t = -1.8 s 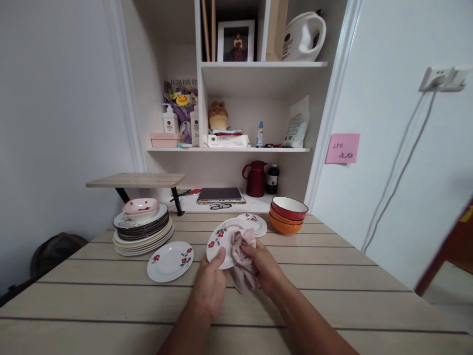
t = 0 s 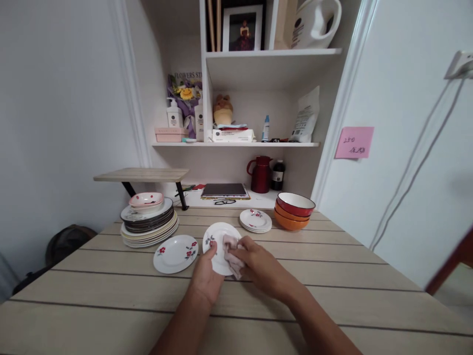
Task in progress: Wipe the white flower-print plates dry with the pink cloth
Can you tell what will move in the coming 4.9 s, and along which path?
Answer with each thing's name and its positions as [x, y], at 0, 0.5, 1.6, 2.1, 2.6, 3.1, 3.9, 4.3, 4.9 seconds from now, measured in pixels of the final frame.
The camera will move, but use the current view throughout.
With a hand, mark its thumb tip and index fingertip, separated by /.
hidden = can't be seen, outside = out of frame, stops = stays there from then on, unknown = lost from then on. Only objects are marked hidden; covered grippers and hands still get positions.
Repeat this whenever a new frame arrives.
white flower-print plate: [222, 248] [233, 253] [241, 261] [236, 254] [229, 255] [230, 252] [230, 249] [242, 259] [247, 267]
pink cloth: [233, 254] [241, 251] [239, 243] [231, 252] [234, 263] [242, 252] [234, 257] [248, 239] [243, 240]
left hand: [222, 241]/[229, 235] [227, 240]/[239, 238] [232, 242]/[244, 242] [227, 240]/[240, 239] [221, 238]/[236, 240] [222, 239]/[235, 237] [220, 237]/[233, 235] [230, 241]/[242, 241] [234, 244]/[249, 246]
right hand: [245, 270]/[229, 258] [244, 264]/[237, 241] [233, 251]/[234, 234] [230, 262]/[230, 242] [231, 273]/[232, 260] [237, 260]/[242, 251] [233, 269]/[233, 256] [242, 246]/[246, 235] [239, 245]/[244, 239]

